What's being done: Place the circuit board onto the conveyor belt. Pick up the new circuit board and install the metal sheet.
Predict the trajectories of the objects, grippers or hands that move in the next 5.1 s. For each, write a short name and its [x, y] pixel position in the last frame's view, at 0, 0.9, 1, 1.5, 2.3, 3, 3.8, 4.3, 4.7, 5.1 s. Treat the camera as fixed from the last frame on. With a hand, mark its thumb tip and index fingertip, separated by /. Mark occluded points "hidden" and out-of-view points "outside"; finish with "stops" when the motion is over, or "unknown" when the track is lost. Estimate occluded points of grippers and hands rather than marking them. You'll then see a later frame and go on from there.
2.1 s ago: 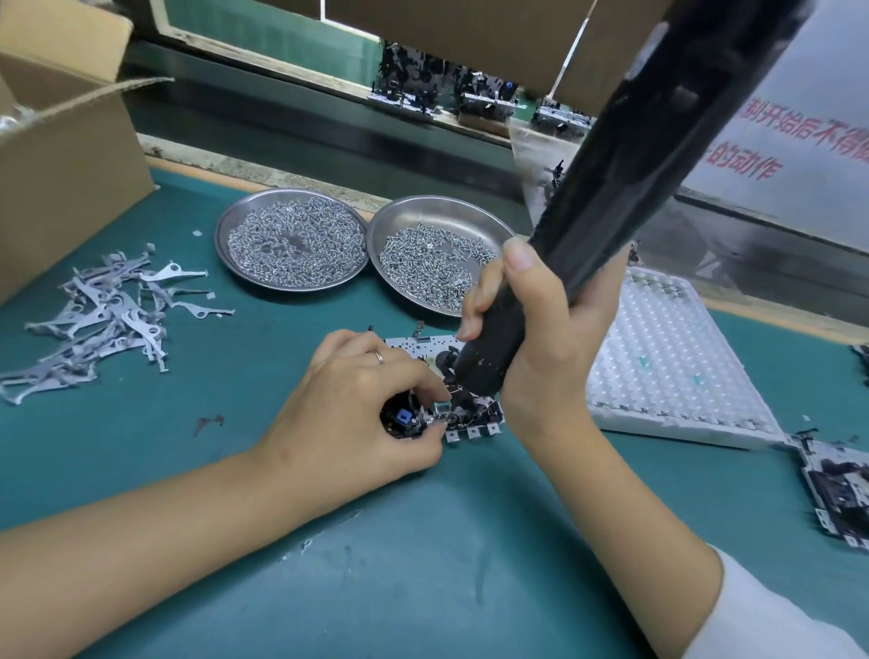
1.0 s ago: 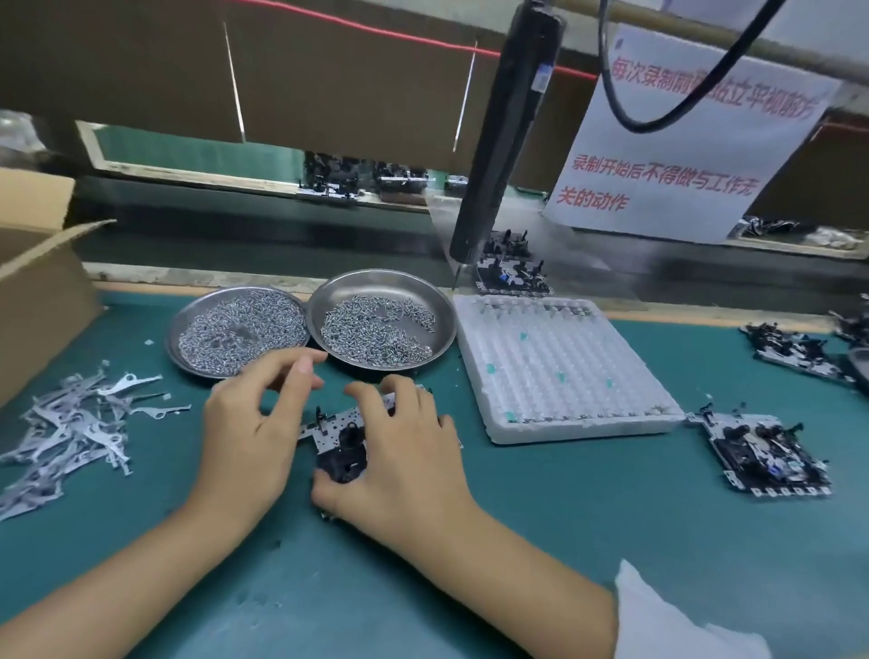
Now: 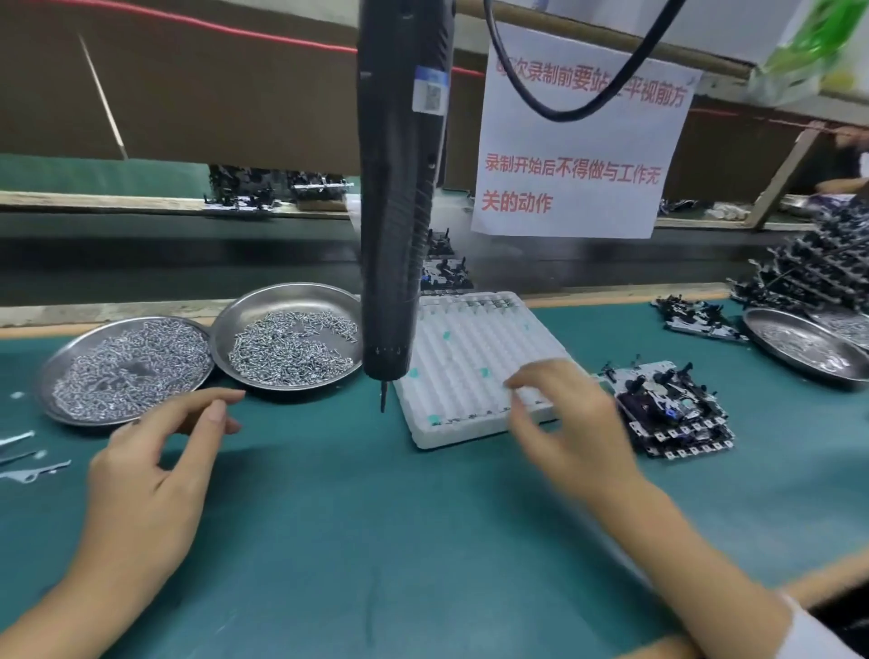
black and silver circuit board: [444, 276] [434, 276] [435, 274] [396, 323] [261, 494] [264, 456] stops
flat metal lever sheet: hidden hidden hidden hidden hidden hidden outside outside [281, 429] [282, 438]
left hand: [215, 405]/[242, 391] [413, 288]/[391, 255] [436, 295]/[398, 255] [392, 231]/[388, 179] [255, 589]/[226, 401] outside [10, 451]/[0, 426] [6, 409]/outside [258, 456]/[280, 436] [266, 443]/[271, 424]
right hand: [503, 397]/[499, 392] [326, 422]/[310, 394] [326, 418]/[312, 391] [343, 400]/[320, 367] [299, 490]/[283, 415] [286, 484]/[264, 433] [295, 471]/[279, 453] [296, 465]/[281, 454] [298, 426]/[264, 406] [294, 426]/[273, 414]

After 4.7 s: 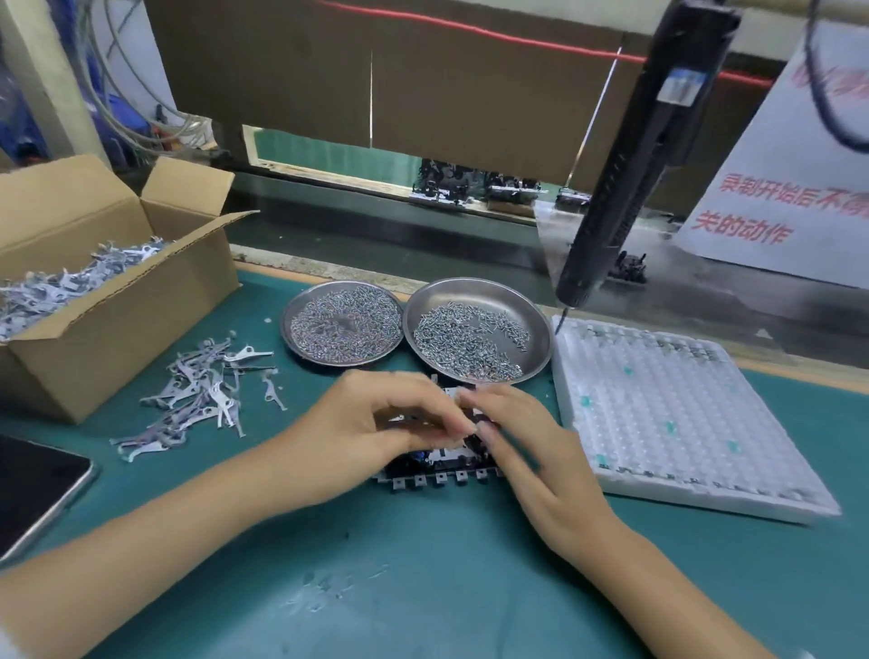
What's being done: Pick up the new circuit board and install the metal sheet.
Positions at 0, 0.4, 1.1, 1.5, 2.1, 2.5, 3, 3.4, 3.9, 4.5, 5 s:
flat metal lever sheet: [464, 424] [460, 432] [448, 443] stops
left hand: [445, 443]/[476, 435] [454, 434]/[460, 417] [443, 449]/[448, 435] [439, 454]/[445, 441] [443, 452]/[454, 425] [445, 455]/[452, 422] [421, 386]/[429, 368] [362, 343]/[363, 330] [359, 325]/[357, 328] [394, 331]/[402, 317] [443, 351]/[441, 323]
right hand: [480, 426]/[454, 397] [472, 424]/[457, 406] [466, 430]/[457, 416] [469, 442]/[453, 427] [466, 452]/[465, 451] [476, 439]/[462, 434] [481, 436]/[459, 423] [486, 439]/[464, 425] [482, 434]/[460, 417] [473, 344]/[471, 324] [470, 327]/[467, 313]

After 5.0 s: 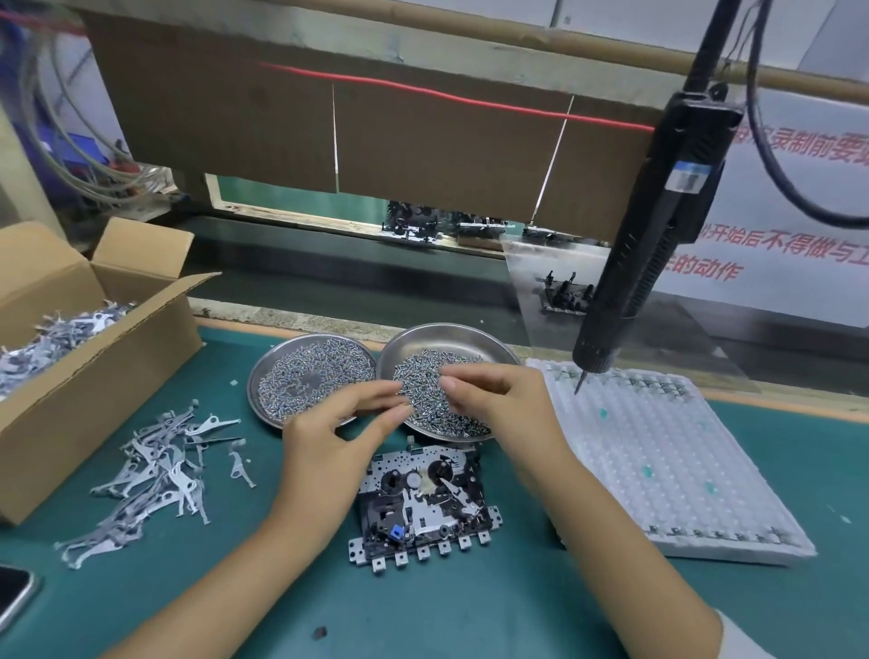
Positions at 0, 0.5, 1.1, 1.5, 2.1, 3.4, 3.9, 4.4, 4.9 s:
small green and metal component: hidden hidden hidden hidden hidden hidden [602, 417] [498, 467] [484, 475]
tiny silver screw: [443, 376] [436, 416] [436, 424] hidden hidden hidden hidden hidden hidden
left hand: [411, 415]/[407, 385] [442, 435]/[431, 389] [442, 437]/[439, 404] [415, 415]/[423, 394] [419, 416]/[422, 400] [425, 431]/[429, 421] [429, 431]/[434, 418] [458, 473]/[466, 436] [473, 489]/[479, 463]
right hand: [438, 382]/[434, 368] [438, 425]/[435, 411] [446, 434]/[431, 414] [486, 446]/[470, 435] [654, 383]/[625, 367] [648, 377]/[635, 380] [609, 417]/[597, 410] [499, 481]/[499, 457] [482, 487]/[488, 462]

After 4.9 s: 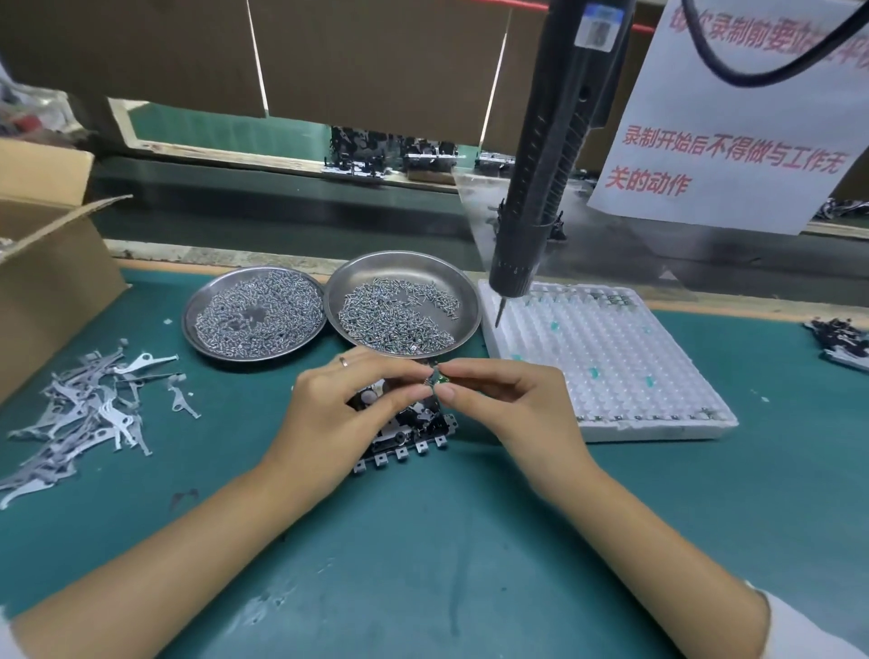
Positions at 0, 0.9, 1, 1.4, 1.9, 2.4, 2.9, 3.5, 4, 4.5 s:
small green and metal component: [437, 378] [436, 379] [436, 379] [435, 380] [437, 382] [427, 383] [409, 400] [380, 433] stops
left hand: [427, 391]/[432, 368] [426, 391]/[432, 369] [426, 389]/[431, 369] [427, 391]/[432, 369] [429, 395]/[433, 375] [427, 392]/[432, 354] [419, 405]/[420, 352] [350, 378]/[364, 375] [359, 389]/[373, 383] [388, 452]/[385, 412]
right hand: [436, 390]/[440, 364] [438, 392]/[436, 367] [438, 393]/[436, 369] [437, 392]/[435, 372] [438, 393]/[439, 375] [434, 396]/[426, 371] [418, 406]/[409, 387] [390, 438]/[379, 428] [386, 440]/[380, 433] [394, 439]/[382, 431]

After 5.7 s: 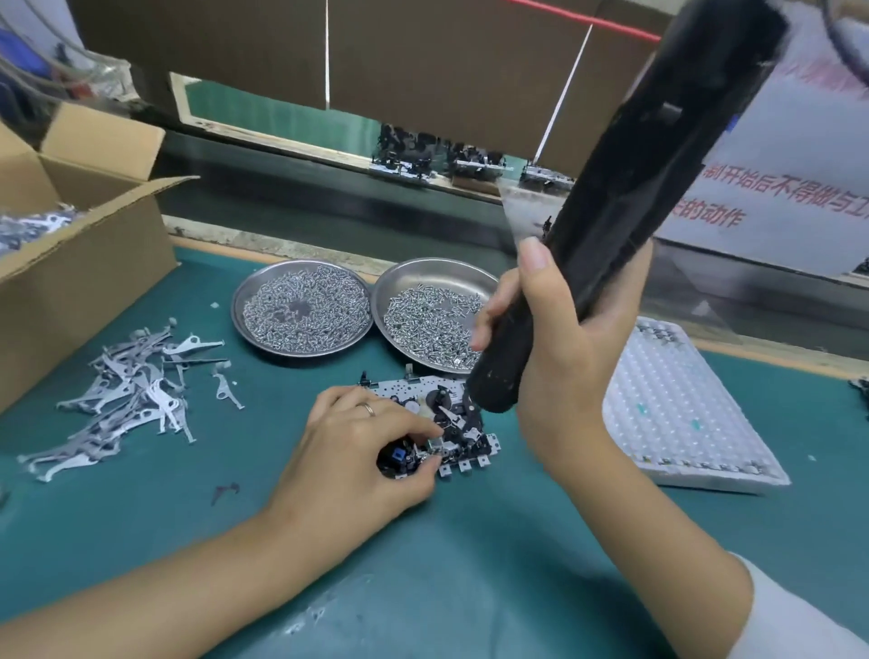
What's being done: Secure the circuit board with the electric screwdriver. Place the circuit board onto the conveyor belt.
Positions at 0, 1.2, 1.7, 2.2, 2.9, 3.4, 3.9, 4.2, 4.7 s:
black electric screwdriver: [627, 201] [576, 243] [565, 242] [564, 240] [556, 230] [637, 158] stops
black and silver circuit board: [428, 428] [428, 428] [428, 428] [428, 428] [428, 428] [411, 438] [516, 555] [602, 618] outside
small green and metal component: [436, 444] [424, 457] [425, 457] [424, 458] [431, 451] hidden hidden hidden hidden
left hand: [447, 462]/[445, 440] [443, 466]/[434, 450] [439, 471]/[430, 453] [443, 471]/[433, 452] [439, 473]/[442, 438] [336, 350]/[363, 340] [344, 364]/[373, 361] [355, 373]/[387, 367] [372, 376]/[403, 374]
right hand: [517, 246]/[559, 230] [483, 292]/[514, 282] [474, 296]/[507, 287] [474, 302]/[499, 290] [474, 290]/[511, 258] [334, 500]/[340, 438] [470, 655]/[466, 627] outside [749, 575]/[760, 505]

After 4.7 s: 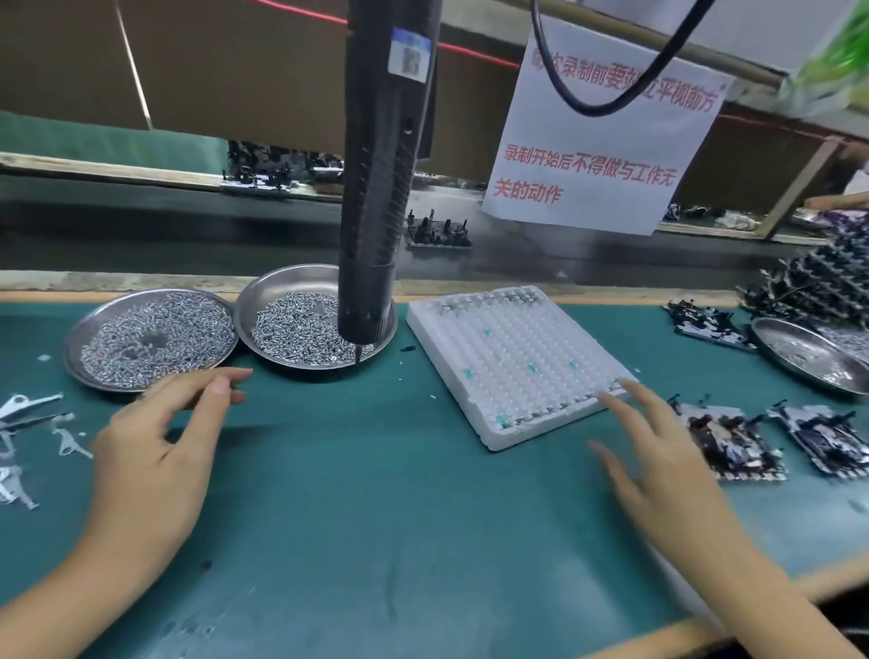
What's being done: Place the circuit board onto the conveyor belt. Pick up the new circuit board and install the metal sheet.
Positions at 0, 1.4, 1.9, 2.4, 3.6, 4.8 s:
black and silver circuit board: [437, 231] [447, 229] [413, 220] [380, 212] [294, 428] [294, 428]
white foam tray: [520, 363] [500, 357] stops
left hand: [222, 381]/[255, 372] [400, 241]/[398, 229] unknown
right hand: [597, 468]/[595, 411] [373, 382]/[377, 319] unknown

